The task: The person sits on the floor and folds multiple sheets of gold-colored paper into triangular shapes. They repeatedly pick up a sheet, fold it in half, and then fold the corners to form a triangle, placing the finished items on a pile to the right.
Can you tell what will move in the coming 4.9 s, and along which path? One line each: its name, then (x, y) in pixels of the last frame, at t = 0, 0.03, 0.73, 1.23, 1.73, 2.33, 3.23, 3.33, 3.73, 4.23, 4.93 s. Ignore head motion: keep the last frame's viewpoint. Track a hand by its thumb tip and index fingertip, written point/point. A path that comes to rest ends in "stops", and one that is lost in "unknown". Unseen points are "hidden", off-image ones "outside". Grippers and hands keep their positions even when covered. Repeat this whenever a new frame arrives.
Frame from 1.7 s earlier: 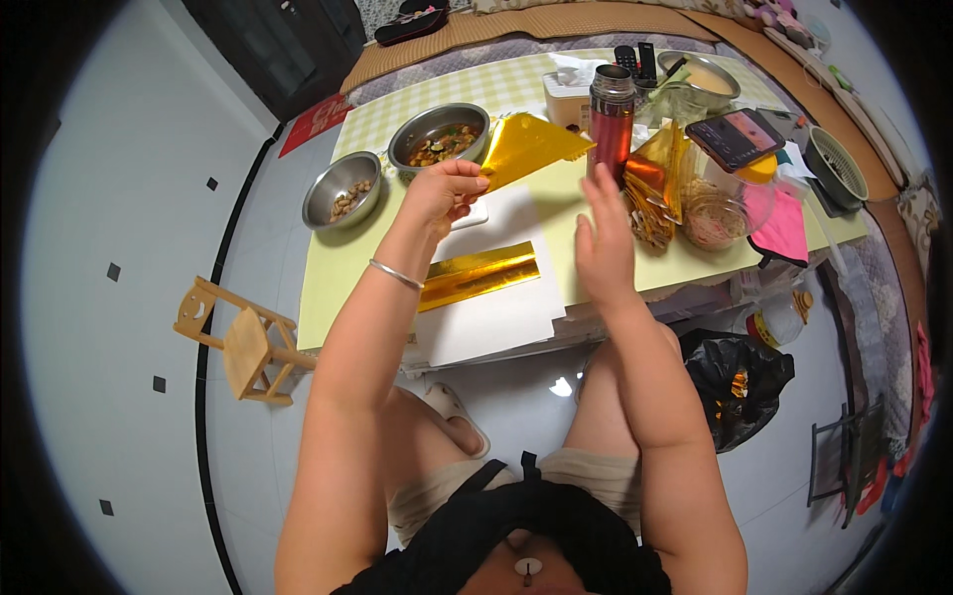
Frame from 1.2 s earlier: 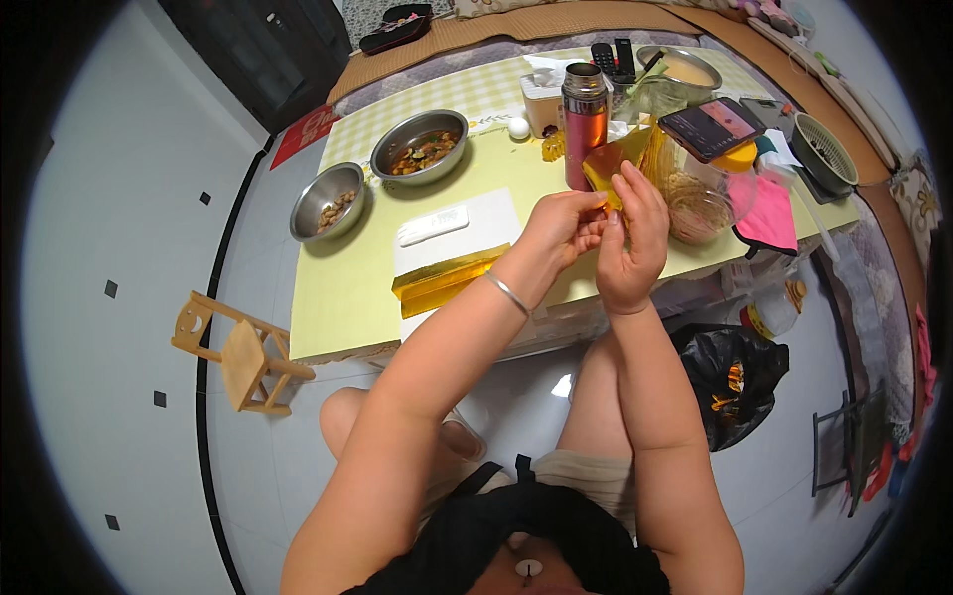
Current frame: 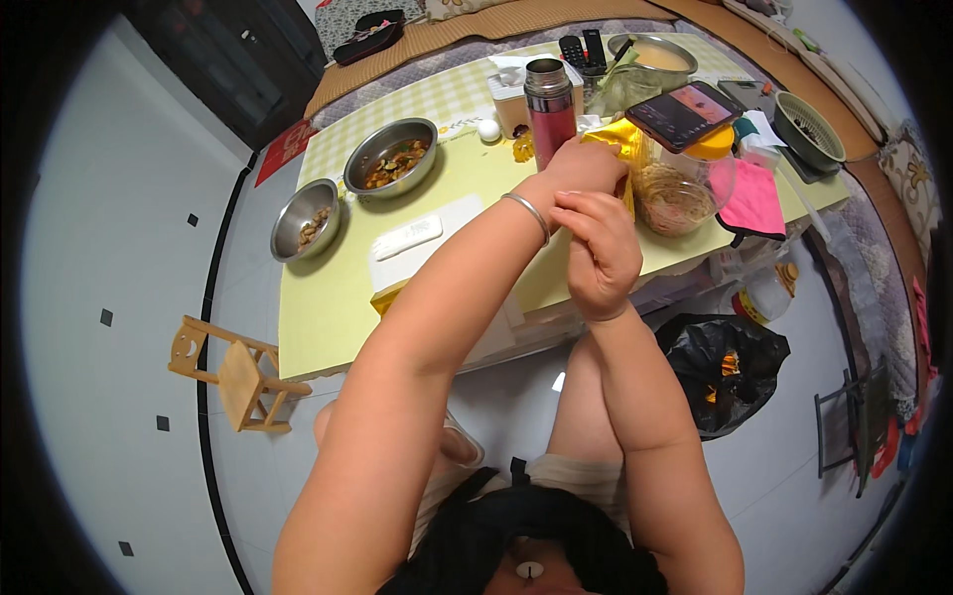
gold foil paper sheet: (619, 141) (619, 141) (602, 151) stops
gold foil paper sheet: (387, 299) (387, 299) (409, 307) (395, 314) (393, 313) (379, 323) (309, 241) (289, 265) (383, 335) (391, 305) (393, 309)
left hand: (606, 182)/(620, 172) (604, 180)/(619, 169) (403, 301)/(402, 280) (418, 328)/(414, 310) (430, 350)/(405, 316) (425, 316)/(415, 309) (361, 218)/(366, 206) (352, 244)/(361, 231) (412, 288)/(430, 283) (423, 367)/(421, 351) (403, 319)/(397, 320)
right hand: (580, 226)/(559, 212) (576, 227)/(557, 212) (485, 267)/(463, 251) (468, 303)/(454, 281) (490, 319)/(476, 279) (479, 290)/(483, 285) (478, 232)/(479, 161) (485, 261)/(486, 167) (497, 318)/(474, 303) (487, 343)/(468, 326) (476, 283)/(492, 282)

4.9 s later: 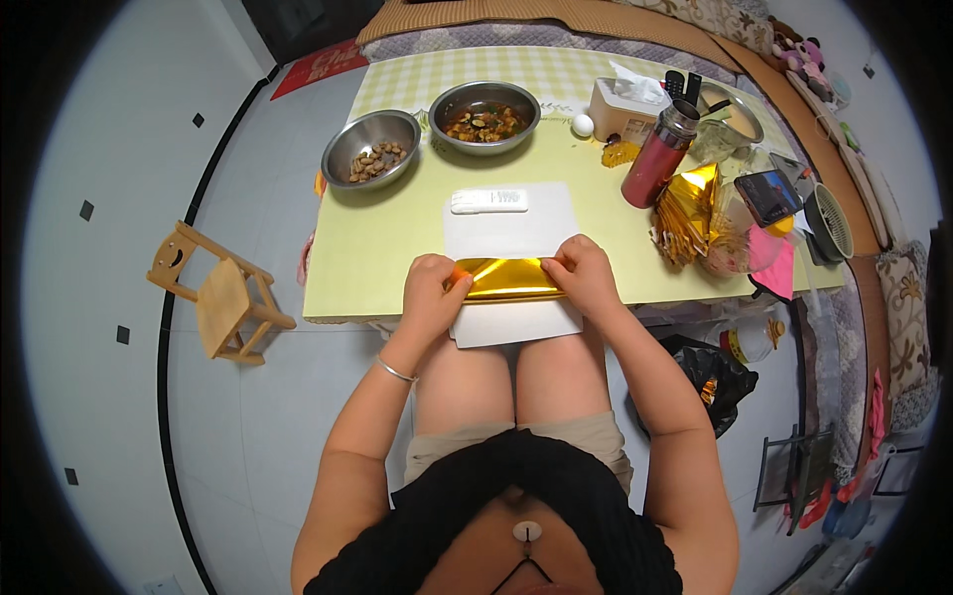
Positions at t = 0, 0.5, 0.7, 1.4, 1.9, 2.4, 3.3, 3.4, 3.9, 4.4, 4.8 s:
left hand: (467, 281)/(459, 281) (520, 329)/(508, 275) (521, 334)/(504, 275) (506, 350)/(485, 281) (511, 307)/(504, 274) (514, 274)/(503, 280) (462, 310)/(469, 280) (463, 319)/(473, 288) (472, 299)/(470, 291) (480, 274)/(466, 273) (480, 272)/(469, 266)
right hand: (546, 265)/(560, 267) (541, 261)/(553, 261) (541, 261)/(554, 260) (529, 317)/(530, 270) (552, 298)/(548, 278) (536, 264)/(547, 256) (538, 335)/(516, 300) (553, 324)/(532, 304) (504, 309)/(515, 295) (511, 297)/(520, 290) (511, 296)/(507, 266)

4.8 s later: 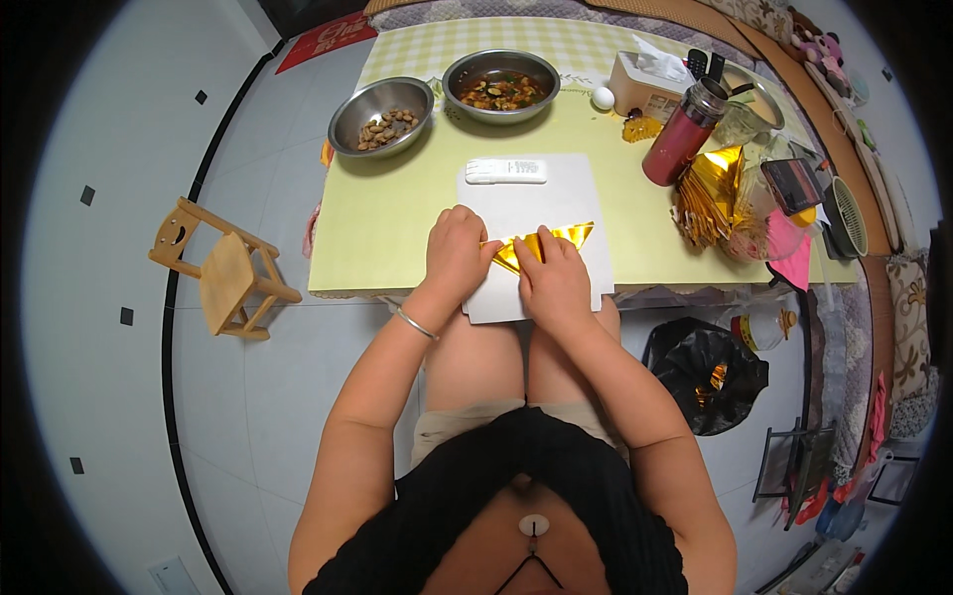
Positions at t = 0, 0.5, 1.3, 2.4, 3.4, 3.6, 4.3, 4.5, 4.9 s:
gold foil paper sheet: (527, 247) (527, 256) (535, 255) (534, 264) (529, 227) (533, 227) (697, 161) (698, 163) (709, 153)
left hand: (495, 245)/(484, 238) (502, 245)/(498, 224) (503, 242)/(508, 222) (499, 290)/(503, 248) (463, 240)/(463, 233) (469, 242)/(469, 224) (619, 193)/(612, 193) (628, 191)/(622, 194) (636, 180)/(634, 181)
right hand: (527, 271)/(524, 240) (550, 254)/(543, 216) (560, 242)/(532, 215) (559, 288)/(559, 238) (585, 243)/(583, 238) (589, 244)/(584, 236) (709, 242)/(737, 219) (699, 235)/(730, 213) (673, 210)/(695, 193)

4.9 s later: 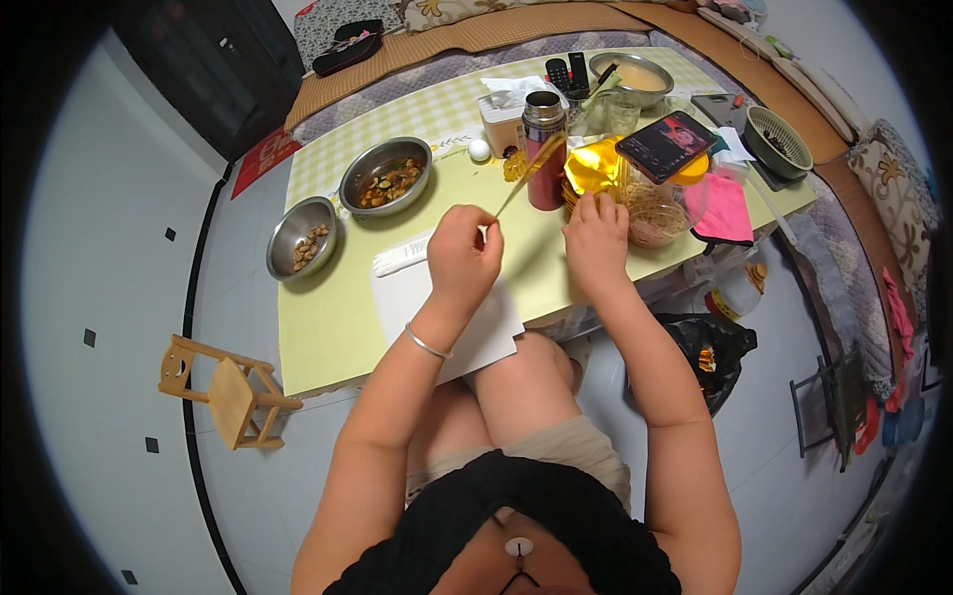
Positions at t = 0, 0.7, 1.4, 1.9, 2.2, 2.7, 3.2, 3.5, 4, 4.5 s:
gold foil paper sheet: (533, 171) (577, 166) (590, 171) (603, 156) (598, 153) (589, 167) stops
gold foil paper sheet: (465, 321) (465, 321) (465, 321) (465, 321) (465, 321) (465, 321) (465, 321) (428, 321) (428, 332) (429, 299)
left hand: (495, 224)/(491, 227) (557, 198)/(547, 197) (591, 201)/(592, 209) (558, 230)/(557, 236) (436, 296)/(433, 296) (434, 388)/(425, 367) (437, 395)/(417, 363) (428, 381)/(418, 368) (407, 347)/(406, 343) (401, 321)/(373, 297)
right hand: (567, 229)/(583, 202) (568, 241)/(574, 215) (602, 216)/(595, 197) (575, 186)/(580, 169) (576, 179)/(577, 169) (504, 357)/(481, 315) (495, 359)/(483, 336) (490, 358)/(484, 343) (475, 328)/(473, 312) (481, 282)/(497, 281)

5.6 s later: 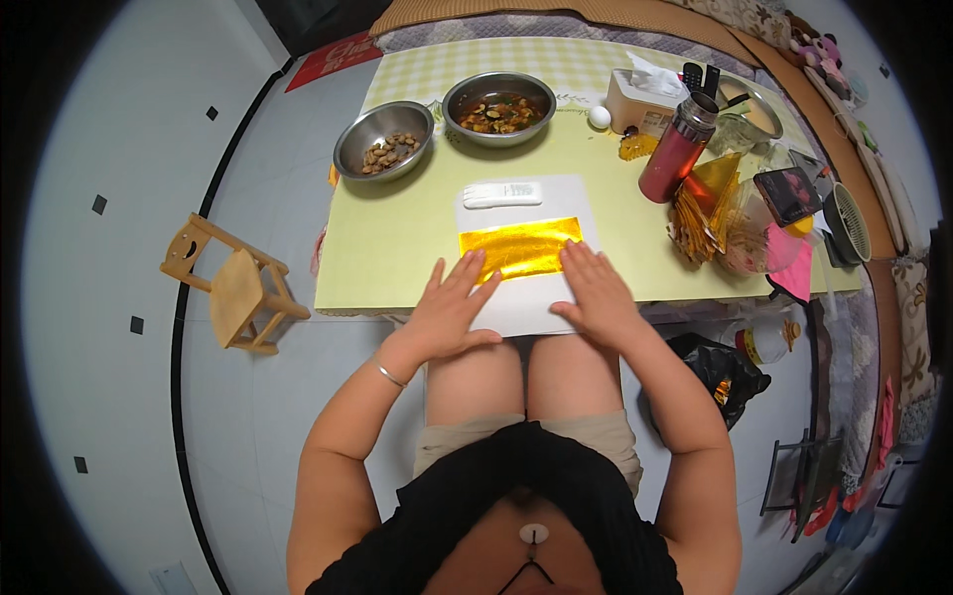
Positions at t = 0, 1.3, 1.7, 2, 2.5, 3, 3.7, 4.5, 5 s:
gold foil paper sheet: (521, 248) (526, 260) (526, 263) (526, 264) (525, 267) (522, 268) (570, 185) (538, 267) (531, 273)
left hand: (501, 338)/(496, 273) (469, 260)/(465, 268) (474, 275)/(457, 279) (479, 275)/(476, 259) (492, 293)/(493, 259) (509, 313)/(480, 262) (521, 203)/(532, 199) (513, 325)/(518, 291) (499, 286)/(494, 277)
right hand: (552, 305)/(564, 251) (580, 246)/(582, 256) (581, 257)/(587, 263) (581, 260)/(587, 249) (555, 296)/(563, 251) (565, 274)/(564, 259) (589, 224)/(630, 171) (556, 316)/(557, 314) (562, 270)/(567, 270)

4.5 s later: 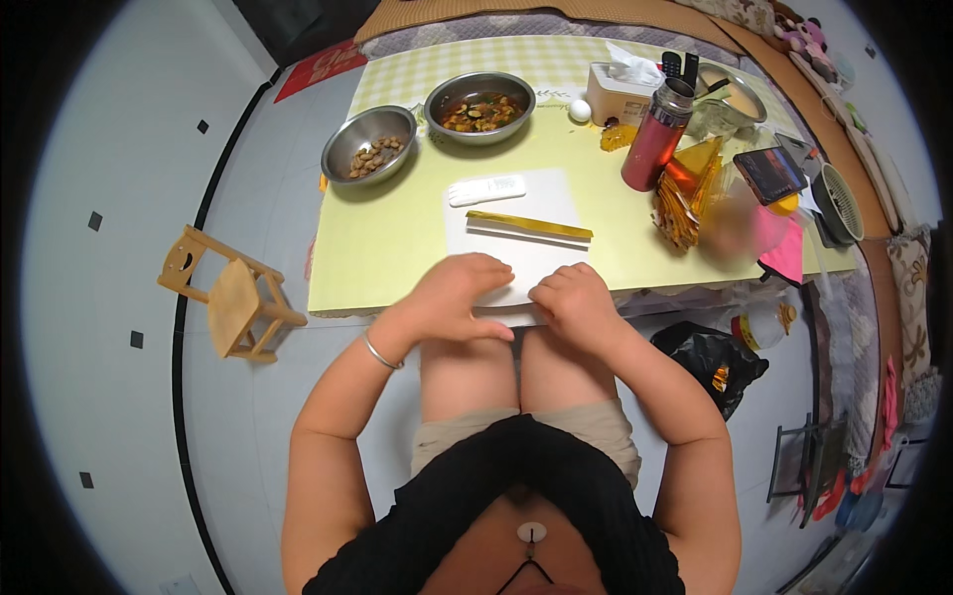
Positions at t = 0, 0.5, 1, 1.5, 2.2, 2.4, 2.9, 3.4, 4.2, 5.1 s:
gold foil paper sheet: (523, 259) (518, 266) (513, 255) (519, 255) (514, 251) (512, 254) (513, 248) (499, 241) (497, 238) (516, 260)
left hand: (501, 318)/(505, 284) (487, 280)/(482, 272) (471, 263)/(459, 244) (530, 316)/(511, 256) (529, 325)/(525, 263) (521, 332)/(523, 269) (491, 279)/(491, 243) (520, 263)/(507, 268) (514, 258)/(502, 262) (485, 271)/(479, 259)
right hand: (544, 308)/(545, 305) (548, 262)/(554, 262) (541, 234)/(554, 233) (537, 231)/(552, 229) (505, 285)/(512, 237) (522, 306)/(536, 247) (556, 293)/(551, 273) (544, 249)/(556, 248) (517, 314)/(519, 254) (519, 286)/(529, 281)

